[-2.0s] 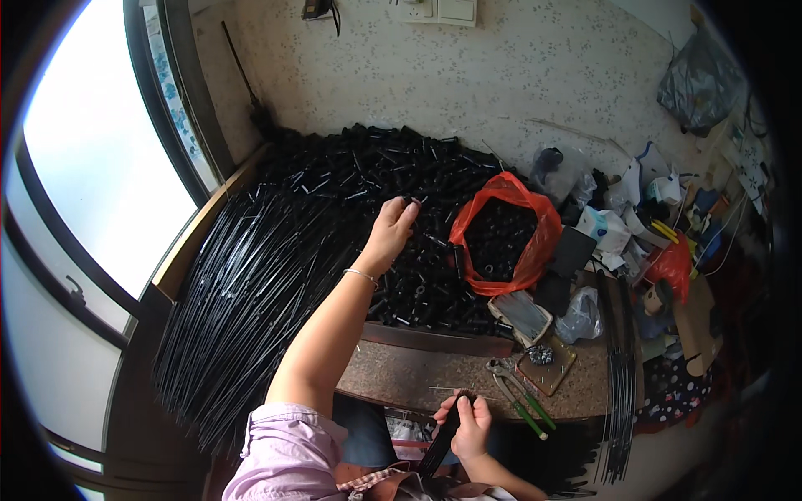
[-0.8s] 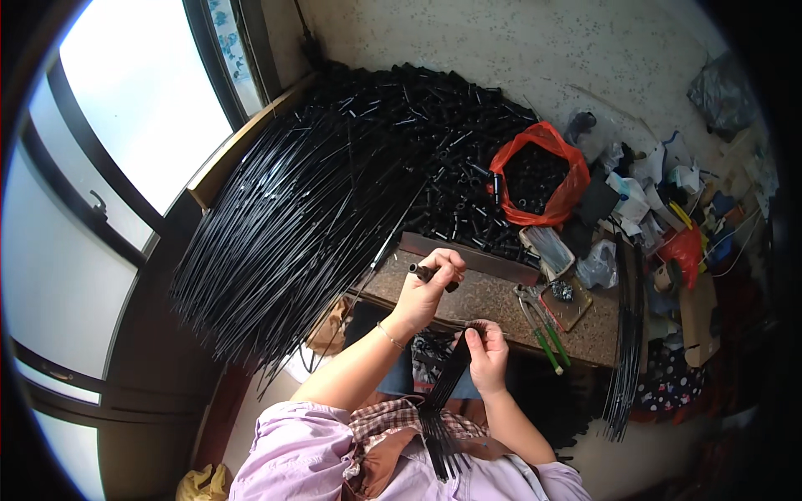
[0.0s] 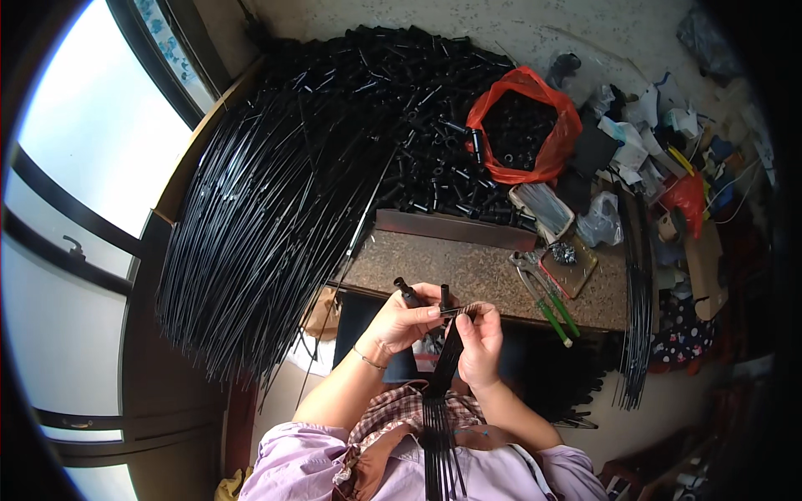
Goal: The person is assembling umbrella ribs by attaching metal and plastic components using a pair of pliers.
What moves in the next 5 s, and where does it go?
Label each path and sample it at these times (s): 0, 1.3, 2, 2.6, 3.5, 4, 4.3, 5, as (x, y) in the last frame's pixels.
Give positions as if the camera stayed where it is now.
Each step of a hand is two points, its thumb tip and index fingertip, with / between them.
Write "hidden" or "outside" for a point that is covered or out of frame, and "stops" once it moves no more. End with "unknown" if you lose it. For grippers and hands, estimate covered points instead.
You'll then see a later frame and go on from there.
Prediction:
long black plastic runner tube: (410, 296) (406, 316) (407, 304) (399, 262) (447, 287) (457, 299) (469, 293) (465, 295)
left hand: (437, 311)/(440, 296) (440, 317)/(439, 291) (434, 317)/(436, 307) (428, 267)/(447, 256) (454, 294)/(439, 277) (451, 331)/(453, 301) (454, 326)/(448, 310) (454, 328)/(449, 300)
right hand: (460, 318)/(468, 310) (453, 312)/(460, 304) (451, 319)/(432, 314) (443, 321)/(437, 320) (453, 321)/(441, 319) (458, 329)/(446, 321) (469, 323)/(456, 310) (461, 326)/(454, 315)

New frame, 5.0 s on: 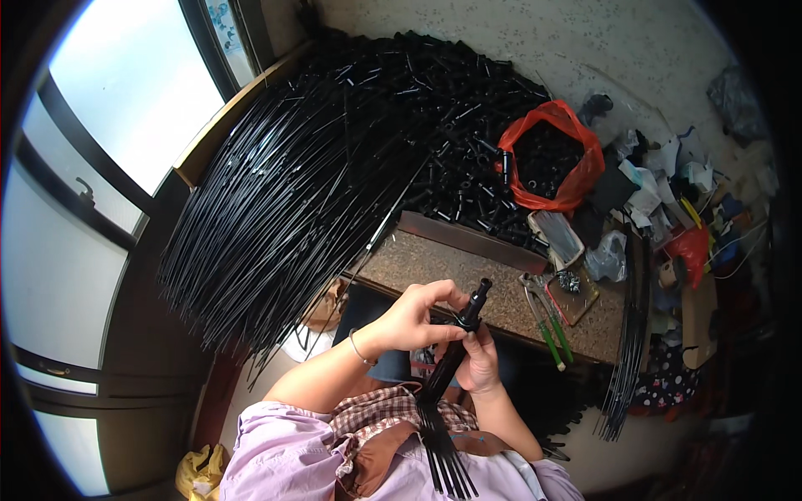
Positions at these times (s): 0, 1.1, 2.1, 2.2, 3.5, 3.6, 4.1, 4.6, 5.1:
bundle of black umbrella ribs: (432, 393) (438, 394) (443, 352) (440, 352) (473, 332) (489, 336) (441, 302) (434, 312) (427, 310)
green-handled pliers: (546, 318) (546, 318) (546, 318) (546, 318) (538, 313) (531, 323) (529, 343) (491, 370) (492, 356)
long black plastic runner tube: (475, 304) (474, 351) (463, 295) (457, 295) (510, 312) (528, 320) (462, 266) (471, 276) (468, 275)
left hand: (461, 334)/(461, 307) (451, 356)/(460, 338) (464, 344)/(470, 306) (463, 338)/(467, 306) (512, 341)/(513, 321) (528, 344)/(541, 301) (490, 356)/(469, 212) (491, 363)/(482, 247) (487, 369)/(478, 263)
right hand: (467, 334)/(461, 323) (458, 370)/(450, 352) (450, 329)/(465, 320) (449, 329)/(463, 320) (541, 354)/(550, 330) (528, 356)/(529, 347) (552, 388)/(562, 379) (487, 399)/(501, 356) (489, 377)/(511, 339)

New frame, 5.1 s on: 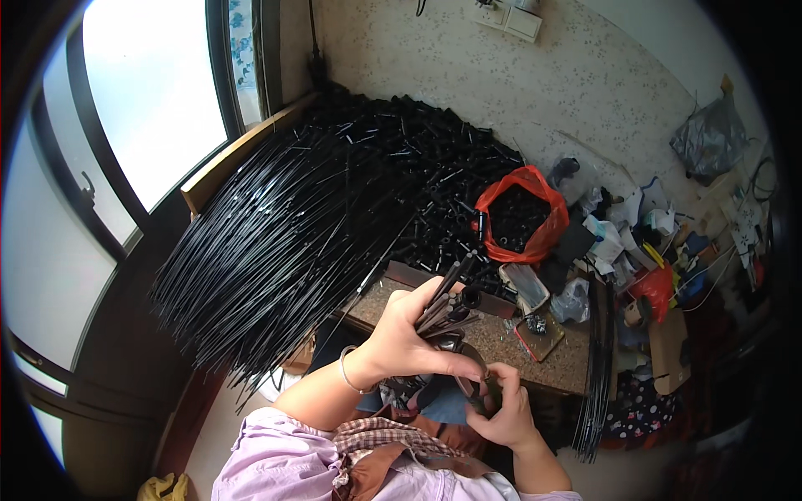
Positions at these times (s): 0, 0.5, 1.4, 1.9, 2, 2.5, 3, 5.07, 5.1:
bundle of black umbrella ribs: (426, 329) (427, 326) (421, 336) (417, 341) (419, 345) (407, 339) (409, 338) (427, 330) (432, 330)
green-handled pliers: (474, 380) (486, 363) (471, 379) (468, 386) (467, 389) (508, 355) (487, 358) (466, 390) (464, 390)
long black plastic runner tube: (459, 303) (463, 297) (443, 298) (431, 316) (433, 324) (418, 312) (422, 293) (452, 311) (456, 311)
left hand: (474, 376)/(466, 294) (470, 370)/(464, 291) (482, 354)/(474, 310) (473, 354)/(456, 318) (476, 355)/(459, 322) (447, 354)/(434, 327) (437, 335)/(433, 324) (479, 358)/(454, 334) (480, 357)/(456, 334)
right hand: (471, 399)/(490, 364) (504, 385)/(519, 351) (452, 408)/(455, 392) (455, 409)/(461, 393) (450, 415)/(455, 399) (503, 404)/(504, 383) (530, 401)/(533, 384) (466, 422)/(443, 403) (462, 422)/(441, 406)

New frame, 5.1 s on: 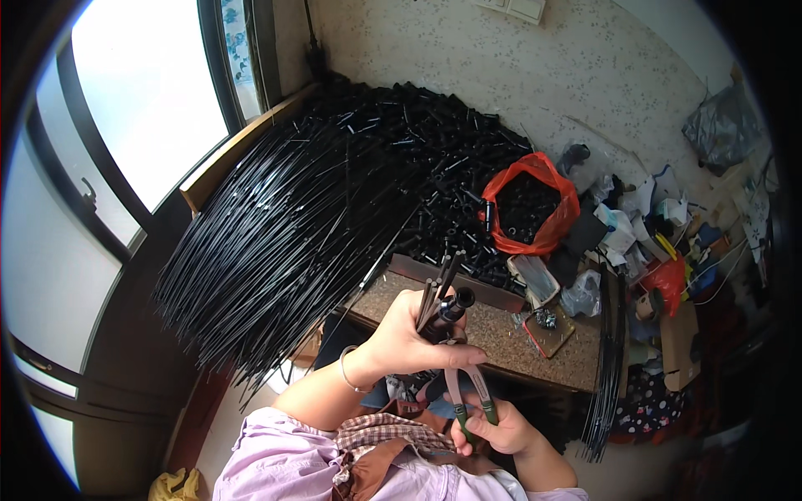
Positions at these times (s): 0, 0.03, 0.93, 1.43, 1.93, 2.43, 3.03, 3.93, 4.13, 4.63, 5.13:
bundle of black umbrella ribs: (425, 331) (430, 330) (435, 337) (436, 343) (474, 361) (472, 363) (409, 329) (413, 337) (417, 344) (402, 347) (424, 340)
green-handled pliers: (469, 390) (468, 389) (523, 318) (537, 305) (578, 341) (568, 393) (459, 385) (476, 380) (472, 387) (511, 347) (522, 343)
long black plastic runner tube: (451, 311) (455, 310) (441, 332) (439, 343) (499, 343) (499, 348) (422, 301) (428, 318) (431, 323) (412, 328) (260, 264)
left hand: (480, 360)/(453, 335) (482, 359)/(456, 334) (469, 360)/(465, 328) (474, 367)/(461, 342) (516, 382)/(513, 326) (505, 379)/(501, 321) (457, 357)/(456, 311) (472, 365)/(456, 322) (476, 363)/(455, 337) (442, 356)/(418, 346) (263, 259)/(286, 280)
right hand: (468, 423)/(446, 403) (465, 423)/(444, 405) (541, 331)/(545, 323) (546, 326)/(552, 318) (516, 372)/(523, 354) (489, 371)/(514, 361) (461, 419)/(449, 403) (472, 407)/(477, 365) (464, 417)/(466, 384) (509, 364)/(528, 359) (517, 397)/(541, 340)

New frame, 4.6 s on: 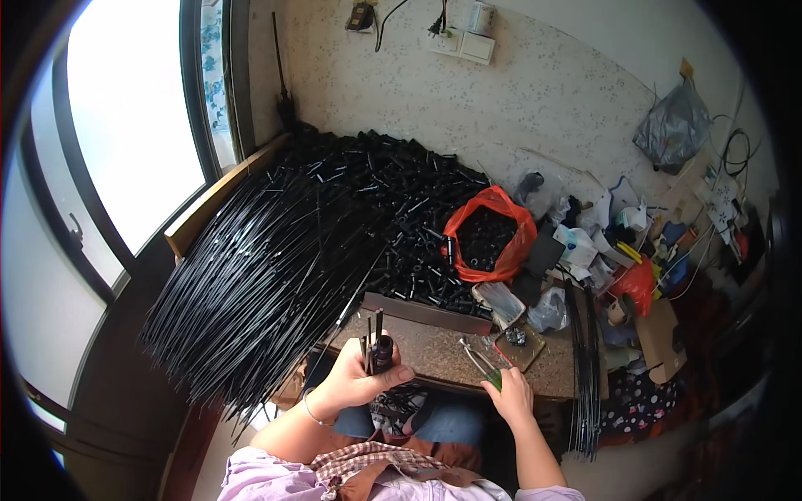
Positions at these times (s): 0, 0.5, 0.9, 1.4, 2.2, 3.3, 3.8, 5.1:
bundle of black umbrella ribs: (376, 368) (396, 361) (497, 406) (455, 376) (477, 362) (438, 404) (439, 399) (431, 408)
long black plastic runner tube: (383, 351) (248, 300) hidden hidden hidden hidden hidden hidden
short black plastic notch cap: hidden hidden hidden hidden hidden (461, 373) (462, 376) (478, 361)
left hand: (413, 373)/(391, 366) (250, 295)/(271, 314) (409, 407)/(417, 424) (472, 368)/(456, 362) (486, 264)/(484, 264) (447, 369)/(455, 363) (447, 383)/(452, 377) (465, 365)/(462, 352)
right hand: (485, 383)/(503, 376) (493, 409)/(510, 355) (615, 384)/(585, 364) (488, 355)/(481, 350) (523, 330)/(516, 322) (463, 387)/(465, 374) (465, 387)/(466, 367) (480, 372)/(479, 357)

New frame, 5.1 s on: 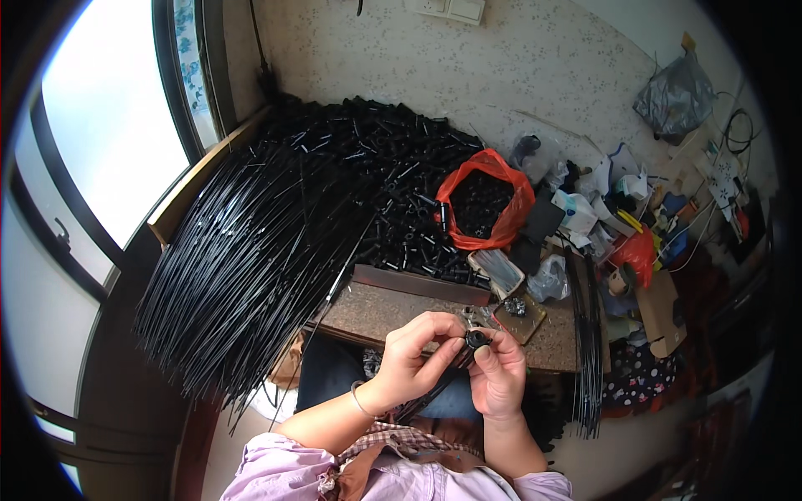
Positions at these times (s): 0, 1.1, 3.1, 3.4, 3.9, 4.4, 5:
bundle of black umbrella ribs: (426, 392) (440, 385) (389, 378) (389, 375) (401, 379) (419, 372) (419, 349)
green-handled pliers: (482, 321) (482, 321) (453, 367) (448, 389) (446, 386) (440, 390) (485, 311)
short black plastic notch cap: (475, 339) (438, 347) (406, 318) (399, 324) (412, 325) (426, 329) (415, 323)
left hand: (461, 343)/(458, 330) (444, 358)/(444, 350) (455, 354)/(437, 299) (438, 368)/(430, 312) (454, 362)/(443, 316) (458, 343)/(452, 318) (456, 338)/(447, 306)
right hand: (478, 351)/(477, 334) (452, 364)/(465, 361) (454, 418)/(448, 386) (470, 416)/(458, 419) (449, 411)/(446, 396) (433, 419)/(421, 413) (510, 317)/(512, 309)

